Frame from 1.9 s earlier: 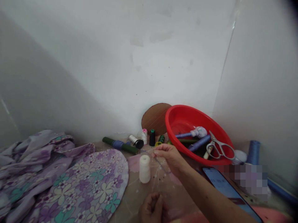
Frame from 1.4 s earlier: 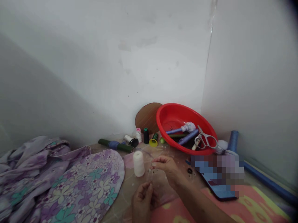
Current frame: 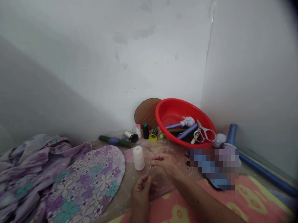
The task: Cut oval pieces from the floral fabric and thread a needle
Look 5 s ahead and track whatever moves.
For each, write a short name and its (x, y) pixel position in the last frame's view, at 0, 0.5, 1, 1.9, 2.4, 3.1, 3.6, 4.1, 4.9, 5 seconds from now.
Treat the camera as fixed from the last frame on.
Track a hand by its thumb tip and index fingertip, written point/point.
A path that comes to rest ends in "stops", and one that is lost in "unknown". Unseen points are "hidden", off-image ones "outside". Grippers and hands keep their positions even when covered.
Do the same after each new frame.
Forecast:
left hand: (151, 176)/(150, 177) (152, 177)/(152, 176) (152, 177)/(151, 177) (152, 176)/(151, 176) (152, 177)/(150, 176) (148, 175)/(148, 175) (153, 178)/(152, 180) (155, 178)/(153, 182) stops
right hand: (151, 162)/(152, 161) (151, 164)/(152, 162) (153, 163)/(153, 162) (152, 164)/(153, 164) (153, 164)/(154, 163) (152, 152)/(152, 152) (144, 133)/(144, 133) (141, 124)/(140, 123) stops

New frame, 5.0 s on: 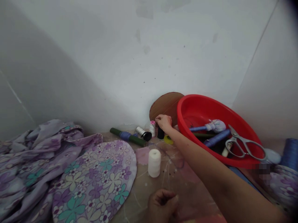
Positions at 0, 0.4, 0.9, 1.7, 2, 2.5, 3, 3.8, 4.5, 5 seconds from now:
right hand: (157, 120)/(156, 119) (157, 119)/(156, 119) (156, 120)/(155, 120) (156, 120)/(155, 120) (156, 120)/(155, 119) (157, 120)/(156, 120) (155, 121)/(155, 122) (140, 134)/(139, 129) (142, 134)/(141, 124) (144, 134)/(145, 126)

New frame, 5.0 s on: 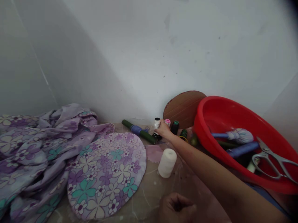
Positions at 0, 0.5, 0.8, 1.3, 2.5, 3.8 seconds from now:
sewing needle: hidden hidden hidden hidden (203, 170) (194, 186)
left hand: (198, 207)/(191, 208) (198, 208)/(191, 207) (199, 207)/(193, 209) (198, 207)/(192, 209) (206, 216)/(195, 213) (194, 204)/(190, 202)
right hand: (155, 130)/(158, 122) (160, 123)/(159, 121) (160, 122)/(159, 123) (160, 120)/(160, 121) (211, 174)/(207, 172) (199, 190)/(196, 191)

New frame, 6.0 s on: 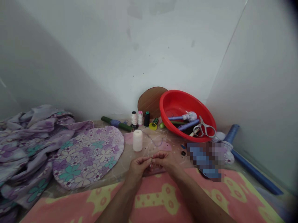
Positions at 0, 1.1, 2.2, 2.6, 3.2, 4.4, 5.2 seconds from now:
length of white thread: (152, 160) (153, 161) hidden hidden hidden hidden (149, 151)
sewing needle: hidden (153, 161) (151, 167) (153, 170) (152, 169) stops
left hand: (152, 159)/(152, 162) (153, 162)/(154, 165) (151, 161)/(151, 169) (154, 164)/(152, 170) (153, 162)/(152, 168) (154, 163)/(154, 167) (154, 162)/(152, 166)
right hand: (152, 160)/(153, 159) (153, 161)/(153, 158) (153, 160)/(150, 166) (153, 161)/(154, 163) (152, 158)/(154, 163) (152, 158)/(154, 160) (153, 152)/(155, 155)

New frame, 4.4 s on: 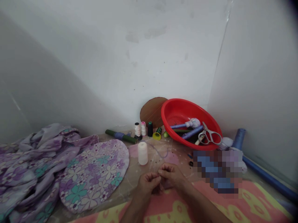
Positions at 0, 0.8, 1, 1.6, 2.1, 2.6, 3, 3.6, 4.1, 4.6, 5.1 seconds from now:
length of white thread: hidden (156, 164) (156, 163) (153, 157) stops
sewing needle: (161, 184) (160, 182) (161, 181) (160, 181) (159, 177) (159, 177) (158, 175) stops
sewing needle: hidden hidden (158, 154) (149, 136) (150, 139) (151, 140) (153, 141) (155, 143) (155, 143) stops
left hand: (162, 177)/(162, 181) (161, 176)/(160, 180) (162, 176)/(160, 180) (161, 175)/(158, 178) (160, 174)/(157, 175) (159, 173)/(157, 174) (159, 173)/(157, 173) (159, 173)/(158, 173) (158, 172)/(157, 174) (156, 172)/(155, 171) (156, 172)/(155, 171)
right hand: (159, 171)/(162, 174) (159, 165)/(162, 168) (160, 151)/(161, 154) (150, 134)/(150, 133) (152, 137)/(152, 136) (152, 138)/(151, 137) (153, 140)/(153, 139) (155, 141)/(155, 142) (155, 142)/(156, 142) stops

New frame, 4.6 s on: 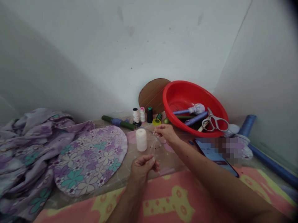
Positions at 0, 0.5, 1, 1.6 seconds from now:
sewing needle: (155, 164) (156, 165) (153, 163) (145, 156)
left hand: (155, 161)/(154, 159) (155, 161)/(154, 160) (152, 159)/(152, 158) (143, 151)/(144, 150)

